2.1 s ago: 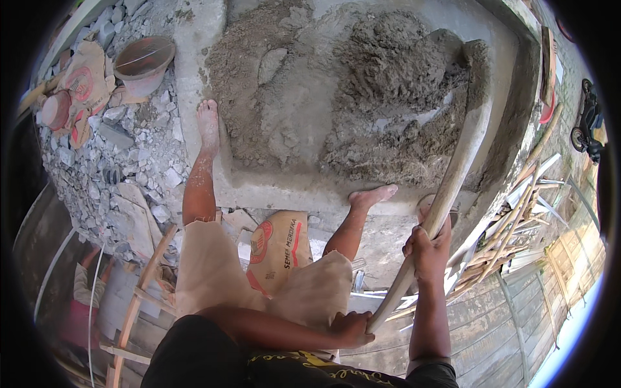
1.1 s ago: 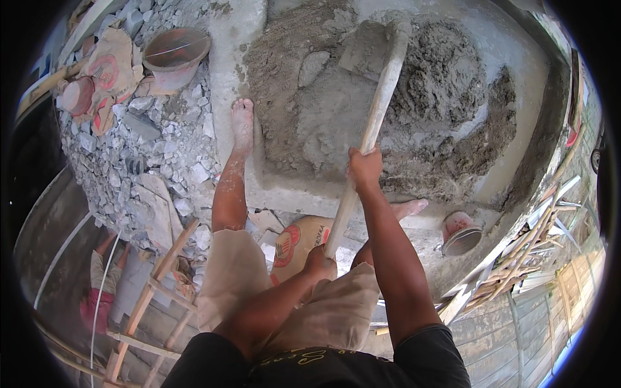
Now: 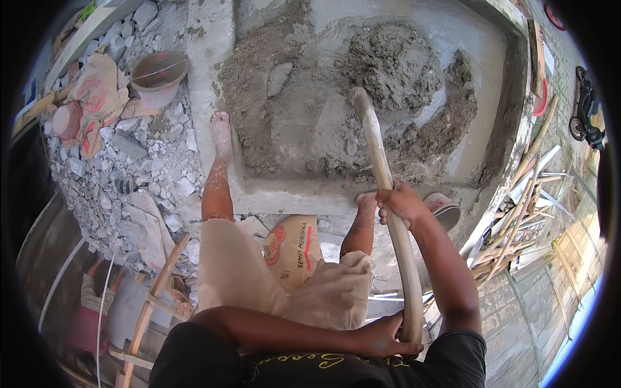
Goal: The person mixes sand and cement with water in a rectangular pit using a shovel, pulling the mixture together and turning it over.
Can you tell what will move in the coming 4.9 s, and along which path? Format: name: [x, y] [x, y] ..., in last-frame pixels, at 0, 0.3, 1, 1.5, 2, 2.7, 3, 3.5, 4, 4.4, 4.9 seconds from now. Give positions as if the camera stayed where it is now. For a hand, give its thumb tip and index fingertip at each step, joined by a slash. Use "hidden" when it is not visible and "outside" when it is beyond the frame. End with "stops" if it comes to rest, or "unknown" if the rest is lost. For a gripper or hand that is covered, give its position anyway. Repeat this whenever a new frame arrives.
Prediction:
wooden-handled hoe (shovel): [378, 160] [466, 147] [433, 130] [353, 132] [348, 172] [435, 160] [457, 134] [474, 105] [410, 106] [444, 74] [456, 88]
left hand: [422, 342]/[416, 314] [356, 306]/[355, 291] [350, 265]/[353, 258] [350, 274]/[350, 271] [367, 296]/[365, 296] [426, 356]/[424, 341] [344, 267]/[342, 252] [360, 189]/[357, 180] [332, 220]/[330, 211] [384, 172]/[377, 168] [369, 166]/[362, 157]
right hand: [377, 195]/[378, 192] [410, 206]/[421, 191] [392, 176]/[395, 172] [341, 169]/[351, 163] [344, 199]/[349, 199] [426, 221]/[428, 206] [407, 180]/[416, 172] [431, 114]/[436, 117] [376, 132]/[382, 130] [421, 84]/[425, 85] [431, 93]/[433, 95]

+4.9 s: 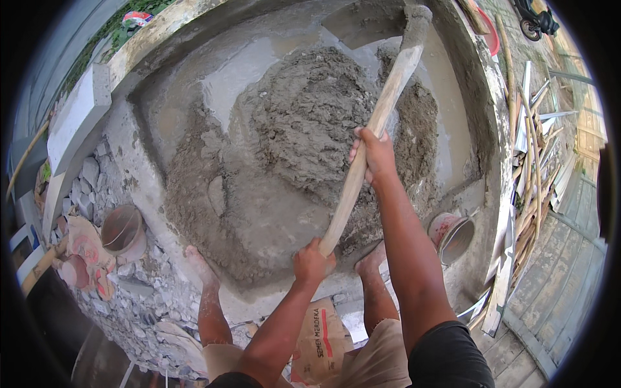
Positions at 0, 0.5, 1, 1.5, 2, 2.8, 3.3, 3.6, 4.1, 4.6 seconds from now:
wooden-handled hoe (shovel): [384, 105] [353, 98] [341, 171] [376, 105] [343, 173] [308, 140] [322, 219] [412, 137] [331, 210] [330, 199]
left hand: [330, 253]/[321, 245] [312, 191]/[307, 181] [297, 326]/[285, 320] [352, 286]/[346, 276] [322, 346]/[318, 333] [324, 324]/[320, 319] [334, 368]/[334, 362] [352, 296]/[345, 280] [311, 370]/[307, 355] [323, 343]/[320, 335]
right hand: [354, 135]/[361, 133] [331, 116]/[348, 111] [311, 219]/[327, 206] [358, 126]/[366, 122] [315, 232]/[327, 218] [283, 188]/[297, 175] [310, 255]/[321, 244] [388, 154]/[390, 155] [309, 257]/[318, 245] [308, 218]/[316, 212]

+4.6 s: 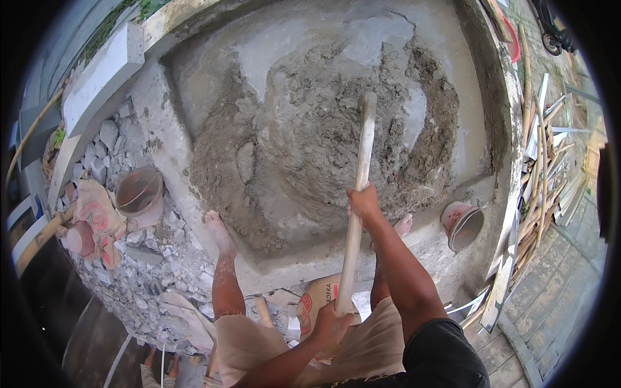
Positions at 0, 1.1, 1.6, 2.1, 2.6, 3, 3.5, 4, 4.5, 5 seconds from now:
wooden-handled hoe (shovel): [363, 170] [346, 163] [326, 87] [336, 172] [429, 169] [367, 202] [356, 238] [397, 118] [339, 205] [316, 228]
left hand: [345, 312]/[341, 304] [322, 299]/[309, 287] [311, 237]/[300, 228] [332, 300]/[320, 291] [365, 304]/[360, 288] [321, 327]/[314, 310] [243, 370]/[245, 355] [351, 267]/[347, 256] [323, 357]/[321, 346] [325, 357]/[324, 354]
right hand: [340, 187]/[346, 183] [328, 182]/[338, 177] [305, 115]/[320, 108] [320, 199]/[328, 192] [405, 188]/[416, 186] [351, 213]/[363, 206] [293, 279]/[316, 270] [377, 128]/[382, 131] [319, 259]/[333, 245] [305, 253]/[320, 241]

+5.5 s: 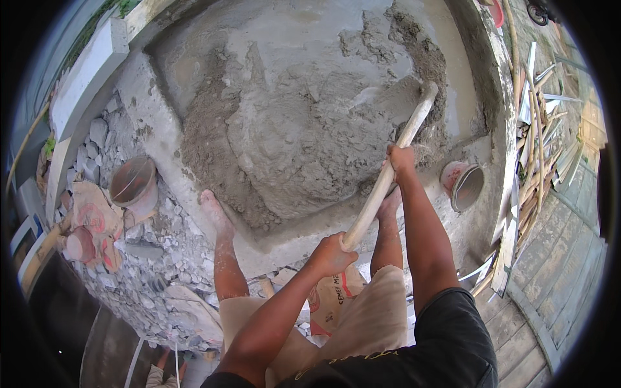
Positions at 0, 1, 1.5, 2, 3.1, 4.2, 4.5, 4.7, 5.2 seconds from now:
wooden-handled hoe (shovel): [405, 141] [380, 162] [312, 227] [301, 224] [314, 90] [304, 181] [364, 127] [332, 147] [310, 233]
left hand: [351, 258]/[346, 246] [344, 274]/[338, 266] [227, 337]/[224, 324] [214, 338]/[212, 328] [320, 267]/[316, 263] [352, 326]/[350, 326] [354, 295]/[348, 284] [312, 289]/[306, 279] [224, 356]/[222, 345]
right hand: [384, 153]/[389, 153] [370, 171]/[371, 173] [281, 245]/[293, 246] [266, 243]/[268, 246] [299, 123]/[305, 119] [299, 210]/[307, 198] [345, 157]/[349, 153] [319, 160]/[321, 164] [263, 261]/[267, 263]

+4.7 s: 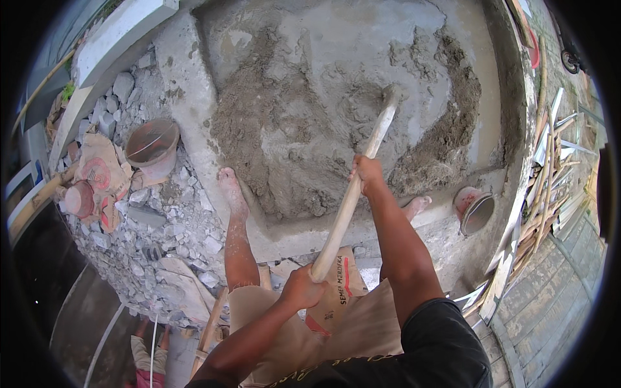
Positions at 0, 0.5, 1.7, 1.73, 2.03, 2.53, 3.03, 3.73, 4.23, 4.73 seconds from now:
wooden-handled hoe (shovel): [372, 150] [333, 229] [405, 234] [419, 240] [504, 276] [490, 252] [508, 250] [337, 193] [480, 260] [506, 269]
left hand: [327, 285]/[321, 274] [219, 342]/[218, 330] [447, 378]/[415, 357] [459, 381]/[429, 359] outside/[477, 386] [400, 291]/[404, 274] [384, 319]/[385, 300] [319, 307]/[296, 295] outside/[475, 376] [417, 335]/[424, 307]
right hand: [354, 160]/[355, 164] [283, 249]/[286, 253] [381, 219]/[384, 220] [391, 221]/[394, 222] [478, 257]/[478, 260] [479, 244]/[479, 246] [493, 250]/[491, 253] [321, 183]/[322, 188] [448, 243]/[446, 243] [491, 260]/[489, 260]

